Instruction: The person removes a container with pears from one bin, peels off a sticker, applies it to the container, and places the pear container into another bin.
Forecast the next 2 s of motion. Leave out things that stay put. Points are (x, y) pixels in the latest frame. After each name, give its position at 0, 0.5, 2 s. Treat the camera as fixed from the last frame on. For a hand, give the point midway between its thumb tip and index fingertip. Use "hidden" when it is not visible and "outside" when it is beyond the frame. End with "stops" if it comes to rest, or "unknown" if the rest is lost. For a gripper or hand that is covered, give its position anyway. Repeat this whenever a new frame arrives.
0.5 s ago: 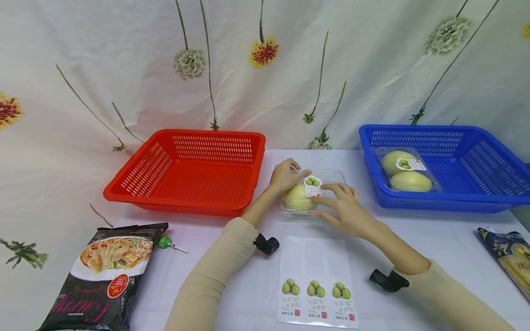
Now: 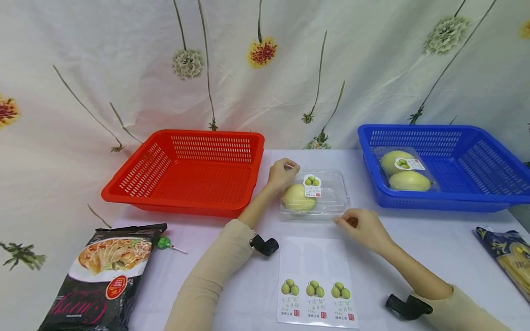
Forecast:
clear plastic container with one pear: (313, 194) (321, 193) (355, 152)
left hand: (287, 167) (286, 175) (321, 155)
right hand: (326, 222) (324, 209) (373, 150)

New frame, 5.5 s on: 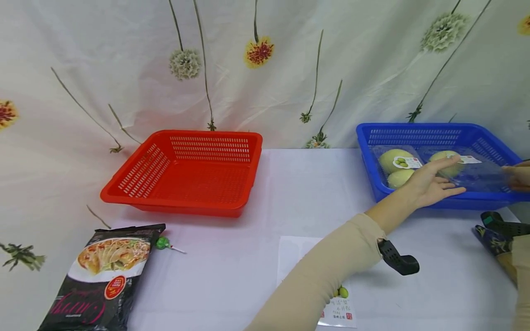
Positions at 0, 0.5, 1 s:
left hand: (440, 159) (436, 155) (428, 156)

